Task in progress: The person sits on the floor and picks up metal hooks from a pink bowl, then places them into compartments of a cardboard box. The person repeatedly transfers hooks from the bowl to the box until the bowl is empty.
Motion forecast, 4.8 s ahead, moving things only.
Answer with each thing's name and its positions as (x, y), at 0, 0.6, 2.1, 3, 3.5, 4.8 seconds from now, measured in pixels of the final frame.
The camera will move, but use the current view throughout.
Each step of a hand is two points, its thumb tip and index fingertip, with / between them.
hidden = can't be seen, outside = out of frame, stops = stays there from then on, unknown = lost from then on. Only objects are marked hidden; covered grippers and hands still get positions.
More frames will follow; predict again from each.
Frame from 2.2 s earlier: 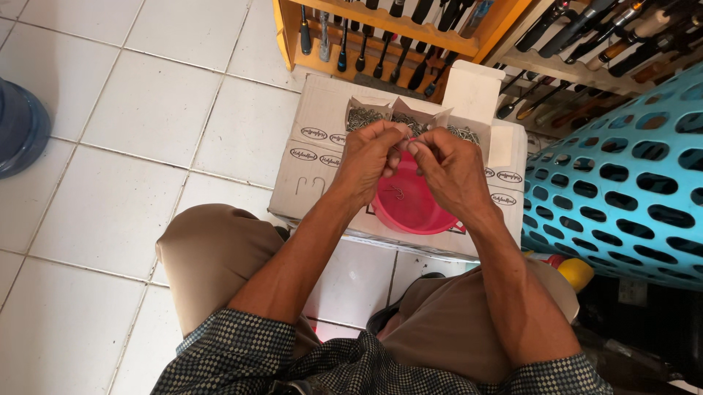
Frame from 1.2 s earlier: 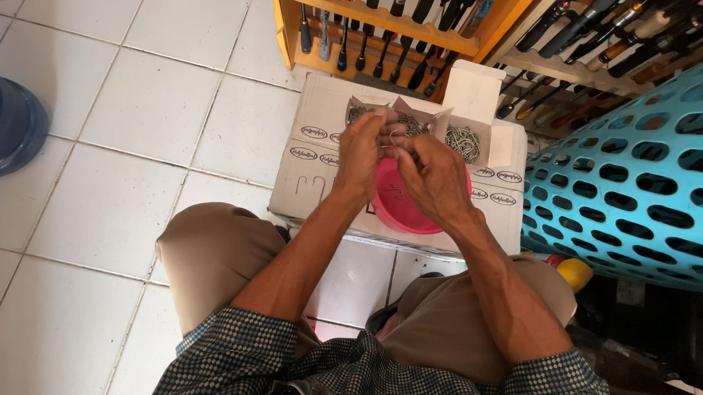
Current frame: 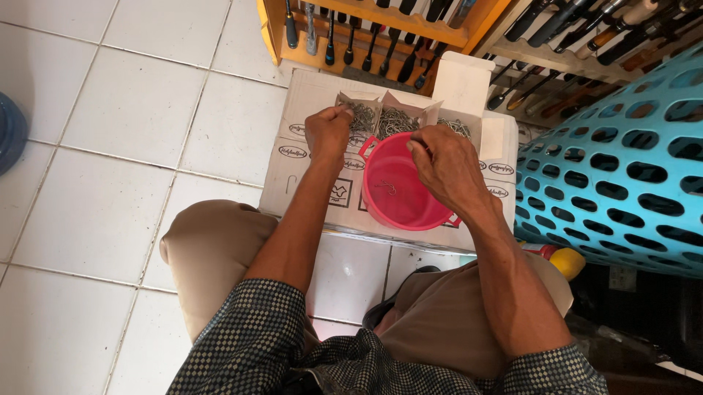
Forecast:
metal fish hook: (386, 188) hidden (411, 134) (366, 139) (369, 138) hidden
left hand: (350, 112)/(350, 109) (348, 119)/(354, 119) (402, 141)/(407, 143) (353, 102)/(382, 110) (334, 110)/(381, 107) (343, 108)/(344, 106)
right hand: (412, 144)/(411, 141) (383, 182)/(388, 183) (421, 131)/(419, 129) (396, 151)/(397, 150) (377, 155)/(384, 154) (405, 155)/(401, 158)

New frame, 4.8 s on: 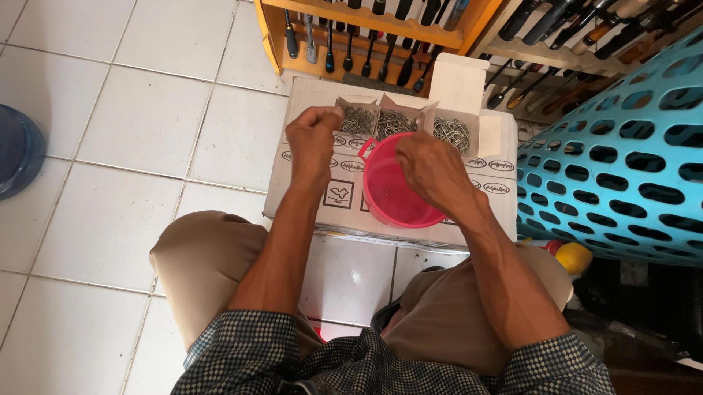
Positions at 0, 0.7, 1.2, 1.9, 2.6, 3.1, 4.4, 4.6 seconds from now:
metal fish hook: (386, 192) (388, 176) (390, 165) (414, 133) (373, 143) (372, 138) hidden hidden
left hand: (340, 114)/(341, 112) (348, 114)/(351, 114) (339, 113)/(347, 115) (410, 127)/(410, 129) (361, 109)/(387, 114) (338, 109)/(387, 106) (346, 116)/(348, 120) (349, 116)/(351, 118)
right hand: (402, 156)/(399, 160) (389, 189)/(395, 193) (399, 172)/(396, 170) (415, 142)/(412, 133) (411, 138)/(413, 139) (381, 154)/(387, 155) (434, 130)/(433, 124) (435, 132)/(433, 126)

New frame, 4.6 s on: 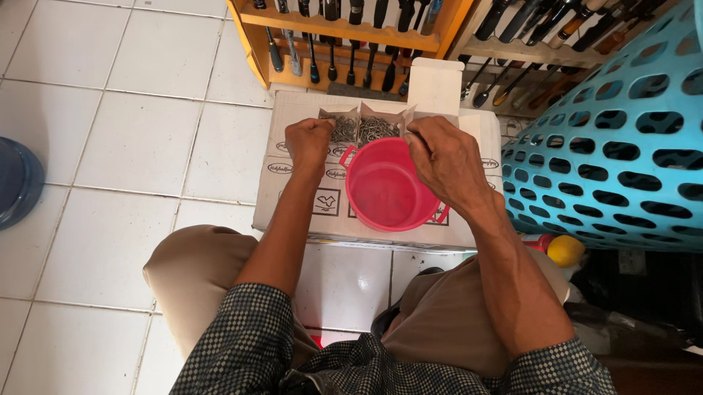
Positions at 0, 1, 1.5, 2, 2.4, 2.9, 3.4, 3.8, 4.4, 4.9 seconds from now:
pink plastic bowl: (393, 184) (387, 183) (574, 71) (401, 205) (404, 212) (406, 207) stops
left hand: (331, 124)/(334, 126) (330, 108)/(341, 119) (268, 138)/(287, 112) (292, 126)/(296, 111) (335, 128)/(340, 130) (344, 91)/(373, 112) (343, 79)/(364, 103) (338, 117)/(338, 133) (280, 175)/(280, 173) (283, 184)/(286, 181)
right hand: (408, 134)/(406, 129) (385, 235)/(383, 231) (515, 142)/(539, 171) (409, 243)/(411, 251) (398, 261)/(403, 265) (408, 260)/(410, 263) (409, 260)/(409, 263) (407, 255)/(402, 251) (305, 235)/(300, 228) (310, 200)/(311, 192)

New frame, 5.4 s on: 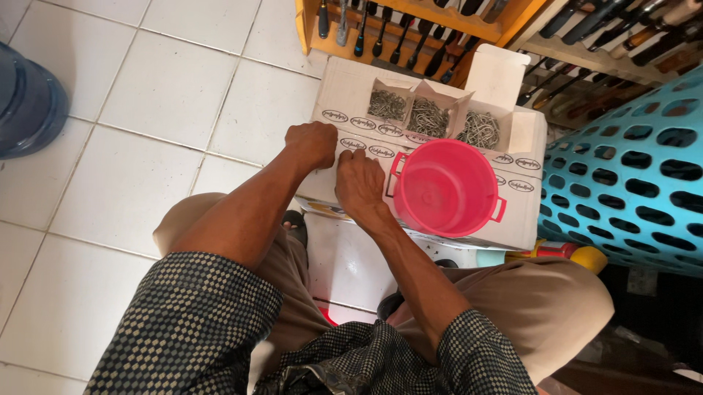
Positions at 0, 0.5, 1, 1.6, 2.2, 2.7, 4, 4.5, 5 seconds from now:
large metal fish hook: (347, 167) (350, 166) (500, 122) hidden hidden hidden hidden hidden hidden
left hand: (322, 153)/(324, 152) (324, 154)/(326, 153) (324, 152)/(322, 155) (330, 143)/(328, 141) (317, 114)/(315, 112) (327, 113)/(325, 110) (373, 93)/(378, 89) (367, 95)/(372, 94) (367, 94)/(369, 92)
right hand: (347, 171)/(348, 167) (355, 189)/(354, 184) (501, 132)/(501, 123) (492, 103)/(489, 97) (319, 164)/(329, 155) (324, 162)/(327, 161) (408, 108)/(405, 112) (410, 96)/(400, 79) (392, 120)/(399, 121)

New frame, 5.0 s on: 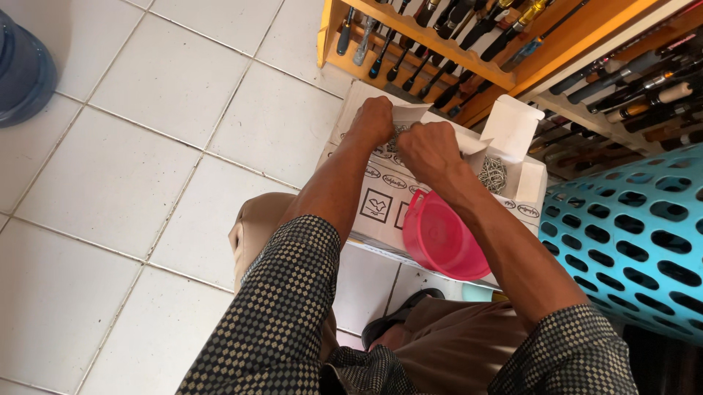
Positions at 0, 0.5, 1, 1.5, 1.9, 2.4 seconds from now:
small white box of hooks: (401, 134) (402, 134) (398, 139) (400, 131) (423, 114) (437, 125)
left hand: (387, 121)/(388, 119) (387, 122)/(387, 119) (387, 124)/(386, 118) (382, 114)/(380, 108) (408, 85)/(407, 94) (399, 75)/(442, 93)
right hand: (409, 151)/(415, 153) (412, 152)/(416, 155) (412, 139)/(415, 142) (420, 159)/(415, 143) (442, 139)/(445, 135) (457, 165)/(461, 166)

